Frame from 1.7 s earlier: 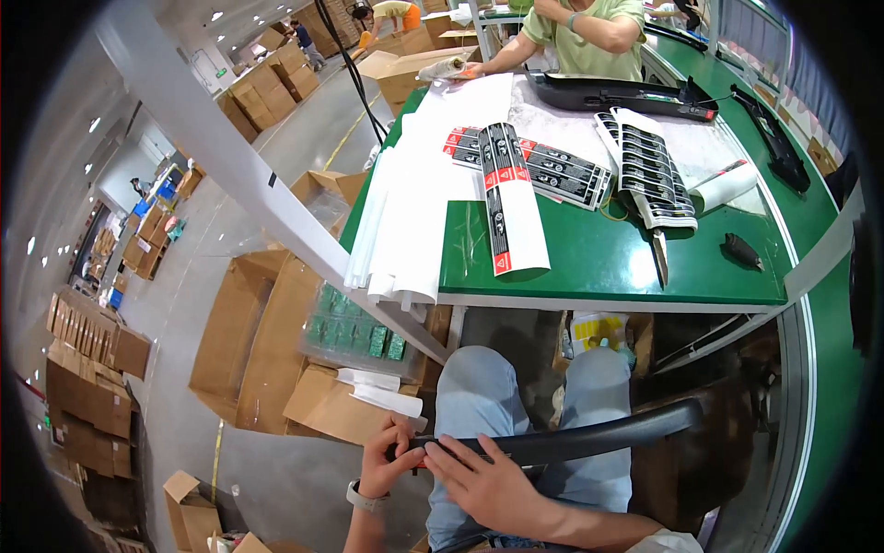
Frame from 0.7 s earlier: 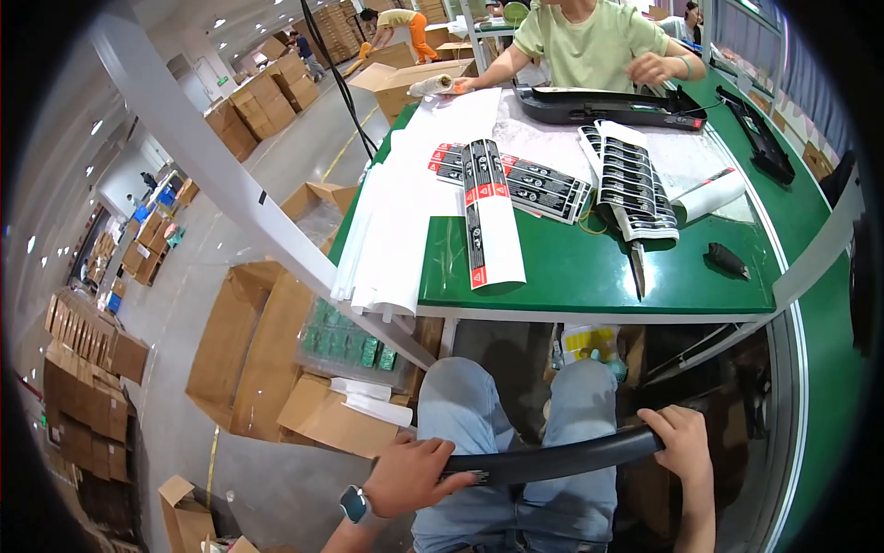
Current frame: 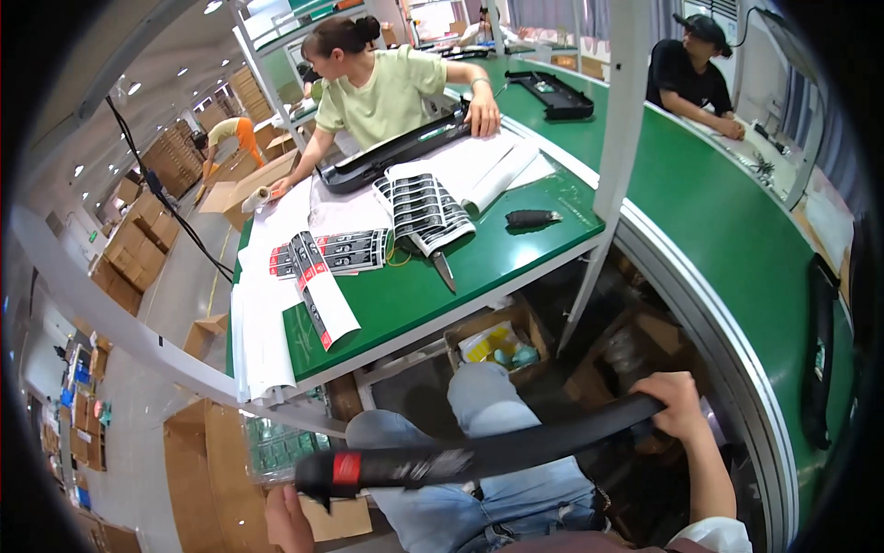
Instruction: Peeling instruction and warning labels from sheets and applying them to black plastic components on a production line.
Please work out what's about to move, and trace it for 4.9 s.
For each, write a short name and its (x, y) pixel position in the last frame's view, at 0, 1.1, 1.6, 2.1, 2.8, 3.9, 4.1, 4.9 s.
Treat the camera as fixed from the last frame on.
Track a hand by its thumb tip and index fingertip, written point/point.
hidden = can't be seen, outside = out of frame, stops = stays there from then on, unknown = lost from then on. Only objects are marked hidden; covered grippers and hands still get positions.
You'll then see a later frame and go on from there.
black plastic component: (483, 455) (824, 306) hidden hidden hidden hidden hidden hidden
black plastic component: hidden hidden hidden hidden (789, 388) (478, 485) (474, 481) (451, 469)
curled warning label sheet: (322, 288) (322, 288) (322, 288) (322, 288) (322, 288) (322, 288) (322, 288) (349, 358)
left hand: (295, 486)/(301, 490) (467, 463)/(459, 460) (473, 463)/(464, 463) (479, 463)/(470, 459) (639, 549)/(640, 528) (388, 504)/(384, 488) (385, 495)/(383, 482) (344, 375)/(351, 367)
right hand: (650, 406)/(641, 389) (770, 236)/(782, 236) unknown

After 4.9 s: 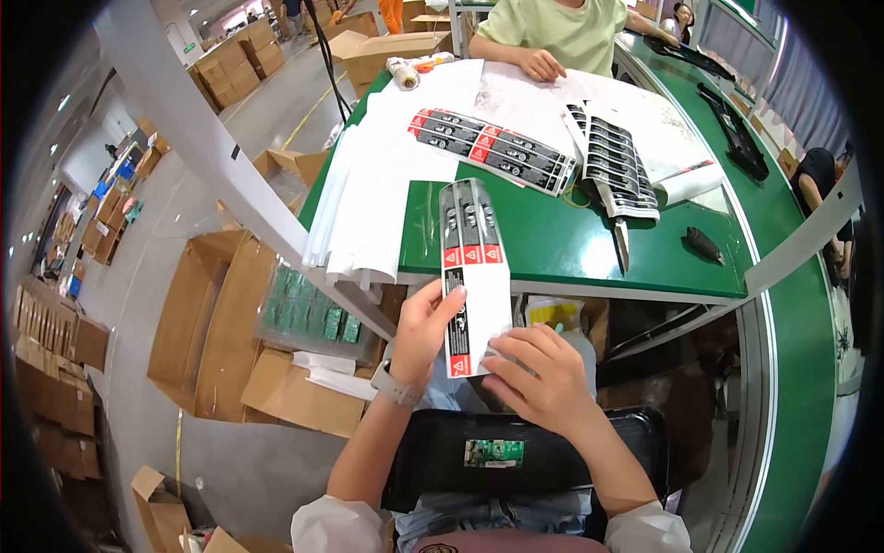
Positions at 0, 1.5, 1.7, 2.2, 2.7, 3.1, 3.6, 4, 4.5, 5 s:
black plastic component: (525, 453) (525, 453) (525, 453) (532, 452) (526, 457) (507, 414) (471, 429) (453, 427) (464, 427) (453, 430)
curled warning label sheet: (474, 276) (502, 307) (494, 247) (461, 207) (466, 219) stops
black and red warning label: (457, 329) (495, 362) (507, 339) (528, 378) (552, 401) (557, 339) (477, 480) (439, 444) (436, 449) (434, 453)
left hand: (459, 292)/(467, 286) (479, 293)/(498, 298) (470, 246)/(483, 258) (429, 184)/(410, 169) (458, 441)/(445, 432) (403, 411)/(401, 406) (392, 436)/(401, 428) (395, 447)/(387, 449) (394, 446)/(375, 448) (395, 450)/(374, 452)
right hand: (498, 374)/(495, 356) (510, 329)/(502, 308) (538, 328)/(539, 317) (562, 433)/(563, 405) (587, 426)/(574, 407) (578, 409)/(590, 384) (519, 453)/(521, 439) (493, 436)/(497, 433) (483, 441)/(491, 441) (484, 447)/(490, 446)

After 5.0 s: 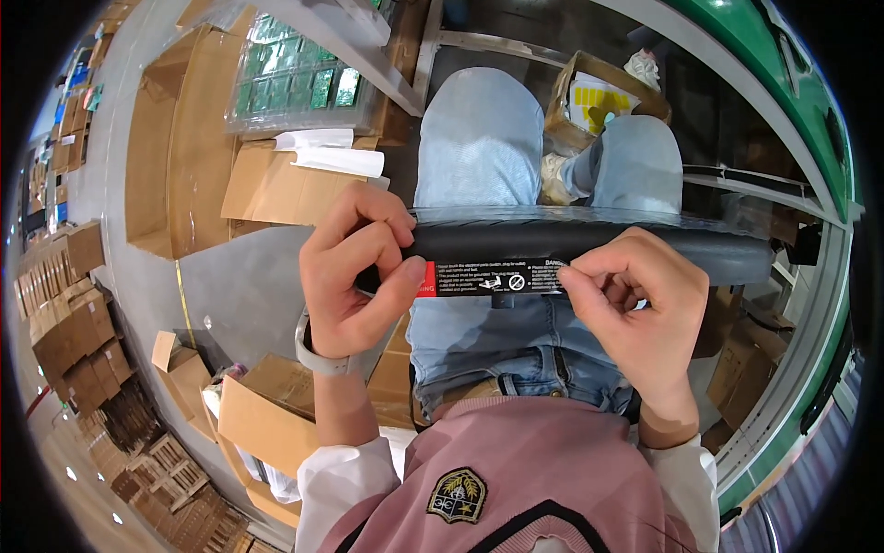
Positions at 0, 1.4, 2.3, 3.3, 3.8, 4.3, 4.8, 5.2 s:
black plastic component: (559, 252) (587, 238) (748, 316) (786, 498) (786, 498) hidden hidden hidden
curled warning label sheet: hidden hidden hidden hidden outside (586, 103) (571, 196) (614, 201)
black and red warning label: (490, 278) (484, 261) (694, 183) hidden hidden hidden hidden hidden
left hand: (417, 270)/(379, 277) (413, 245)/(359, 268) (266, 177)/(288, 181) (507, 151)/(505, 160) (530, 208)/(531, 214) (578, 98)/(574, 80) (578, 199)/(585, 110) (610, 160)/(641, 116)
right hand: (573, 272)/(588, 276) (565, 283)/(607, 242) (760, 407)/(779, 399) (829, 373)/(842, 369) (635, 13)/outside (577, 271)/(582, 217) (620, 205)/(625, 185) (646, 187)/(657, 157)

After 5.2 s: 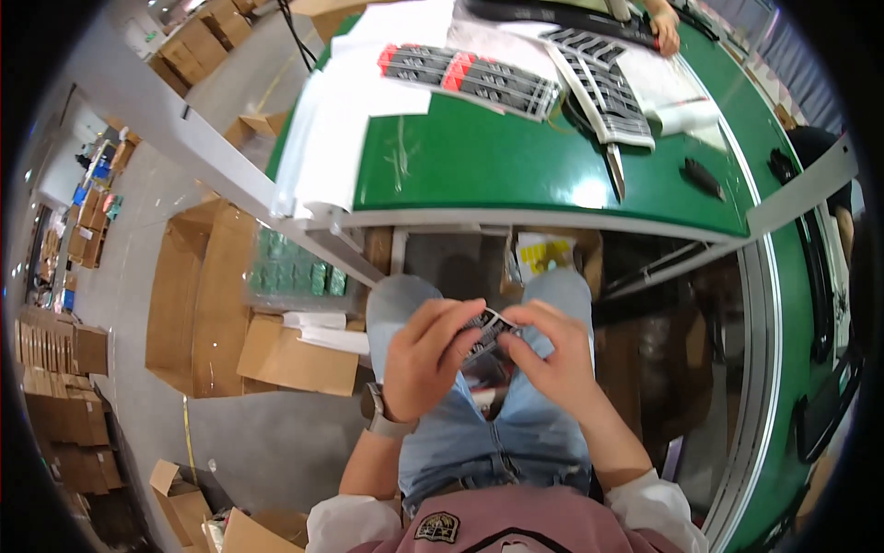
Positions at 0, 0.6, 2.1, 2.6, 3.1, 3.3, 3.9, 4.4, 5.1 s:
black plastic component: hidden hidden hidden hidden (796, 494) (796, 494) (782, 477) (808, 466) (447, 402)
curled warning label sheet: (486, 353) (490, 370) (461, 407) (427, 129) (417, 146) (415, 131) stops
black and red warning label: hidden hidden (481, 379) (567, 305) (556, 345) (754, 370) (771, 539) hidden (470, 375)
left hand: (474, 332)/(479, 304) (485, 343)/(491, 327) (490, 332)/(493, 325) (372, 51)/(365, 52) (478, 152)/(482, 134) (504, 293)/(516, 287) (485, 309)/(489, 307) (512, 295)/(517, 288) (354, 372)/(363, 357)
right hand: (504, 338)/(504, 319) (511, 336)/(513, 326) (524, 349)/(522, 340) (584, 334)/(587, 337) (586, 369)/(588, 367) (734, 401)/(755, 392) (757, 525)/(769, 536) unknown

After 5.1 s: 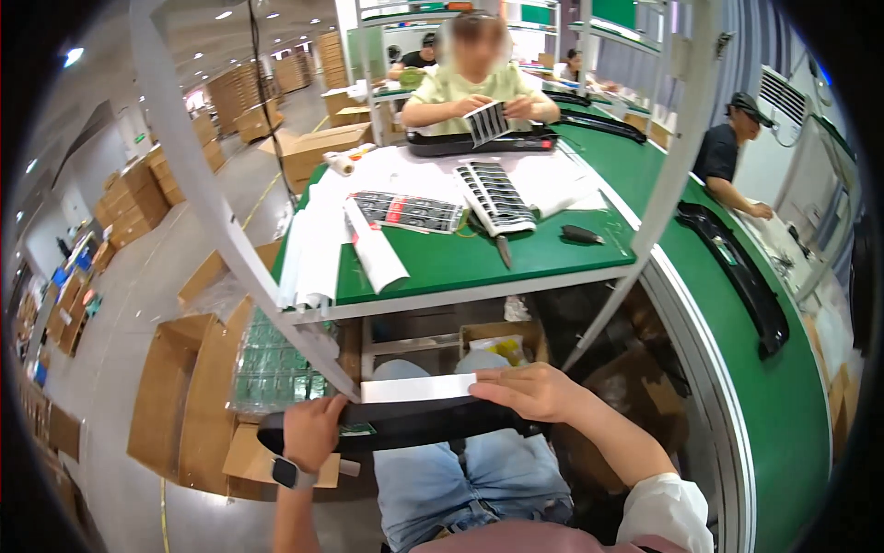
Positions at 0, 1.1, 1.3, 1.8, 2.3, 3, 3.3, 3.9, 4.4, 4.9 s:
black plastic component: (407, 422) (442, 455) (425, 454) (433, 459) (439, 466) (442, 473) (447, 475) (444, 470) (460, 457) (515, 436)
black and red warning label: (418, 388) (415, 475) (404, 482) (410, 481) (414, 492) (418, 499) (416, 499) (410, 497) (409, 487) (480, 409)
left hand: (336, 418)/(342, 404) (361, 479)/(368, 476) (362, 491)/(372, 495) (371, 496)/(369, 504) (379, 504)/(367, 512) (383, 512)/(355, 517) (382, 510)/(347, 511) (378, 506)/(349, 513) (374, 495)/(354, 507) (327, 441)/(329, 445)
right hand: (505, 395)/(483, 385) (456, 446)/(455, 437) (447, 455)/(448, 451) (455, 463)/(456, 458) (452, 473)/(458, 469) (456, 478)/(462, 473) (455, 482)/(459, 478) (468, 480)/(491, 459) (554, 433)/(528, 421) (673, 420)/(668, 411)

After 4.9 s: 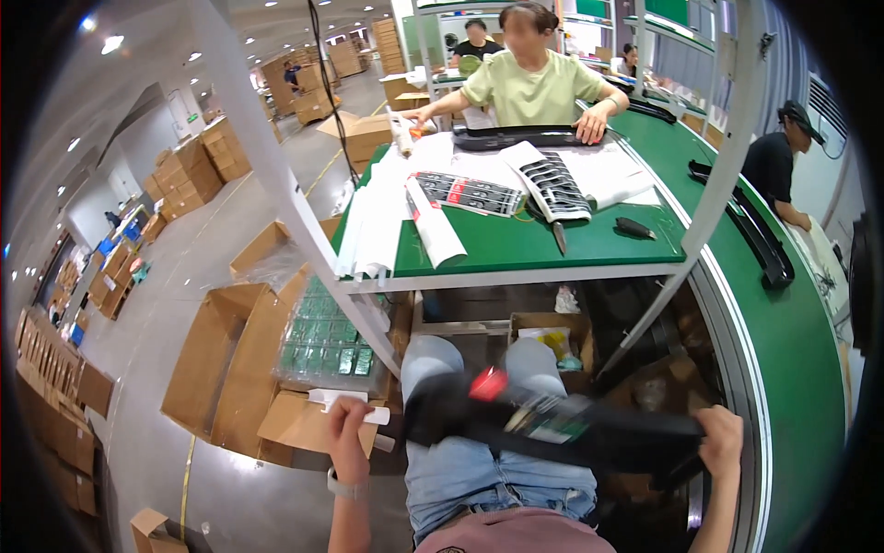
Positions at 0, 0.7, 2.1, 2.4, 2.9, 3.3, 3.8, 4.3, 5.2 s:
black plastic component: (552, 426) (822, 374) hidden hidden hidden hidden hidden hidden hidden
curled warning label sheet: (432, 224) (432, 224) (449, 308) (460, 332) (461, 340) (451, 346) (454, 352) (456, 322) (451, 212)
black and red warning label: hidden hidden (461, 286) (475, 327) (471, 337) (469, 345) (466, 354) (505, 297) hidden
left hand: (370, 410)/(371, 414) (477, 393)/(470, 400) (436, 294)/(406, 264) (462, 332)/(457, 296) (466, 337)/(464, 320) (463, 342)/(461, 326) (468, 335)/(465, 328) (454, 258)/(448, 247) (476, 208)/(467, 188)
right hand: (706, 430)/(702, 419) (819, 418)/(821, 423) (477, 351)/(471, 323) (493, 312)/(482, 288) (494, 328)/(490, 311) (494, 336)/(493, 324) (498, 337)/(492, 319) (543, 312)/(550, 305) unknown

